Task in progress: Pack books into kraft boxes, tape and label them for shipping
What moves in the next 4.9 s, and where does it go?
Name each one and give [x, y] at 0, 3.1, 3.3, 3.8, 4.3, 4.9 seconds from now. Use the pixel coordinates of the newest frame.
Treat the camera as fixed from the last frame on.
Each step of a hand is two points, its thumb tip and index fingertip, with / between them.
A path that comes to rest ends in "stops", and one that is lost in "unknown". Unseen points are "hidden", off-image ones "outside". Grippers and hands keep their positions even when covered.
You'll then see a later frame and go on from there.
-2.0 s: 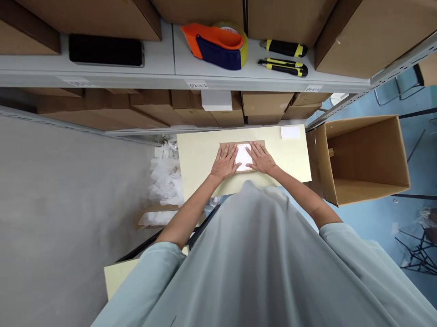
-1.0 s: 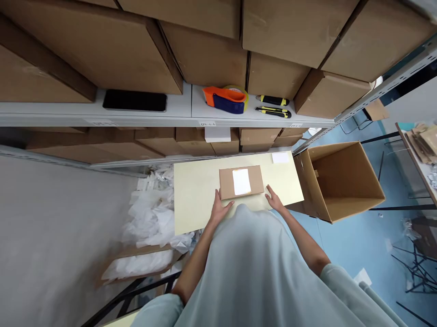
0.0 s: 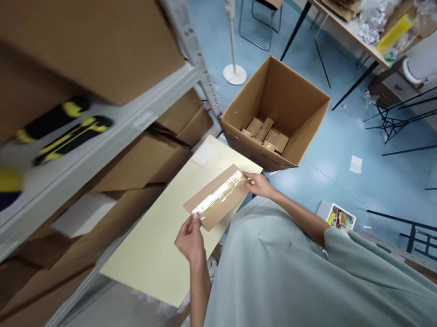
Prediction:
left hand: [198, 213]/[194, 214] [274, 134]/[276, 134] [265, 174]/[268, 172] outside/[292, 324] outside outside

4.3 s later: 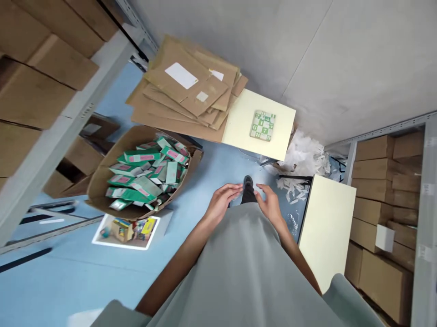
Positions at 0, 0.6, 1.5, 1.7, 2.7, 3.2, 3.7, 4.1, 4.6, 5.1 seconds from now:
green and white checkered book: [263, 125] [263, 125] [259, 127] [263, 129] [356, 241] [371, 240] [388, 248] [394, 248] [392, 250] [407, 269]
left hand: [239, 189]/[238, 190] [255, 147]/[252, 149] [258, 125]/[253, 127] [266, 123]/[259, 128] [374, 250]/[357, 243] [396, 250]/[377, 243] [390, 249]/[393, 250] [426, 251]/[402, 246] [419, 266]/[407, 256] outside/[425, 260]
right hand: [257, 191]/[255, 186] [276, 147]/[272, 146] unknown

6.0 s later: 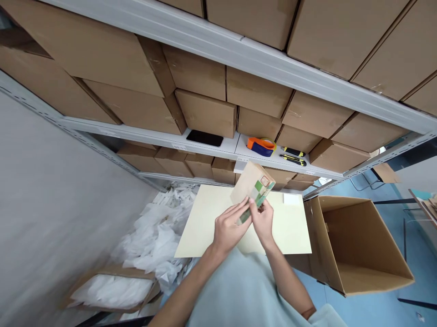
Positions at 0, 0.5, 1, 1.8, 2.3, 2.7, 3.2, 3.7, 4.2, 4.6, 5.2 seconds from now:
green and white checkered book: [253, 190] [245, 208] [252, 213] [255, 202] [250, 199] [235, 224] [218, 213] [211, 202] stops
left hand: [252, 213]/[252, 205] [238, 204]/[241, 206] [235, 211]/[241, 208] [241, 204]/[240, 196] [247, 203]/[242, 199] [239, 222]/[237, 218] [214, 220]/[211, 224] [205, 207]/[203, 208] [202, 228]/[203, 222] [192, 269]/[195, 266] [163, 277]/[164, 276]
right hand: [250, 199]/[249, 199] [256, 207]/[252, 206] [264, 216]/[262, 206] [270, 211]/[264, 205] [270, 209]/[278, 188] [245, 224]/[248, 227] [224, 215]/[227, 221] [214, 206]/[218, 210] [218, 217]/[220, 221] [208, 233]/[212, 235] [171, 239]/[180, 241]

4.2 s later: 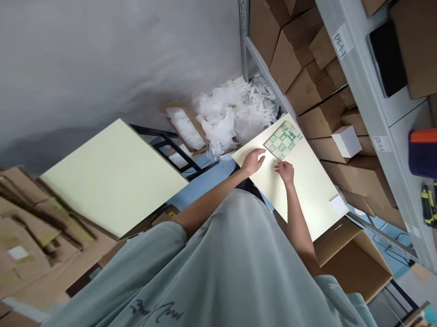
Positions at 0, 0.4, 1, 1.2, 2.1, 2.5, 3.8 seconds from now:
left hand: [262, 157]/[266, 152] [237, 179]/[240, 178] [216, 158]/[216, 158] [217, 160]/[218, 160] [218, 180]/[220, 179] [222, 172]/[222, 170] [223, 165]/[225, 161]
right hand: [278, 161]/[276, 165] [268, 170]/[267, 172] [240, 143]/[243, 149] [228, 149]/[230, 154] [224, 177]/[224, 179] [229, 166]/[230, 163] [231, 162]/[230, 159]

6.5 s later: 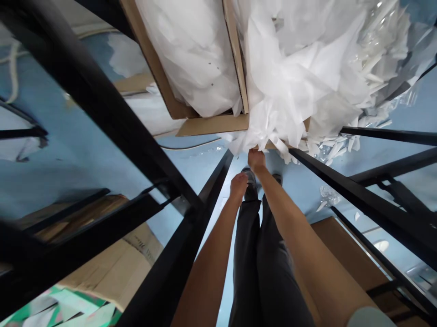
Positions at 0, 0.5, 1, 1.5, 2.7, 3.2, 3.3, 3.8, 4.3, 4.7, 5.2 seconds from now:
white foam wrapping sheet: hidden [301, 229] hidden hidden outside stops
left hand: [249, 177]/[247, 175] [259, 217]/[266, 217] unknown

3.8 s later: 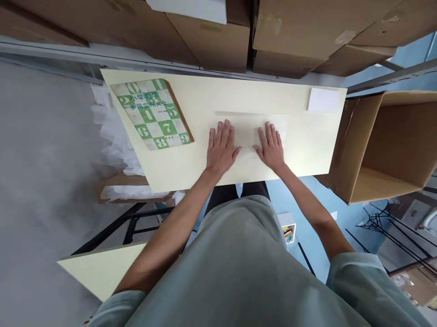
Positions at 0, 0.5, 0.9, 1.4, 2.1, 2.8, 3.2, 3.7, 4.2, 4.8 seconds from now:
green and white checkered book: [154, 114] [154, 114] [151, 116] [157, 128] [236, 141] [234, 137] stops
white foam wrapping sheet: [250, 135] [250, 135] [250, 135] [250, 135] [250, 135] [267, 137] [268, 133] [259, 135] [267, 133] [236, 135]
left hand: [244, 147]/[235, 126] [202, 148]/[208, 134] [102, 125]/[124, 127] [135, 132]/[144, 143] [224, 142]/[225, 140] [261, 145]/[261, 138] [284, 141]/[274, 135] [257, 146]/[250, 134] [265, 147]/[264, 145] [226, 128]/[222, 136]
right hand: [252, 146]/[257, 129] [235, 148]/[239, 129] [166, 130]/[174, 109] [172, 131]/[187, 117] [249, 146]/[251, 139] [279, 147]/[279, 147] [276, 153]/[275, 150] [254, 156]/[256, 152] [275, 126]/[271, 132] [238, 148]/[239, 139]

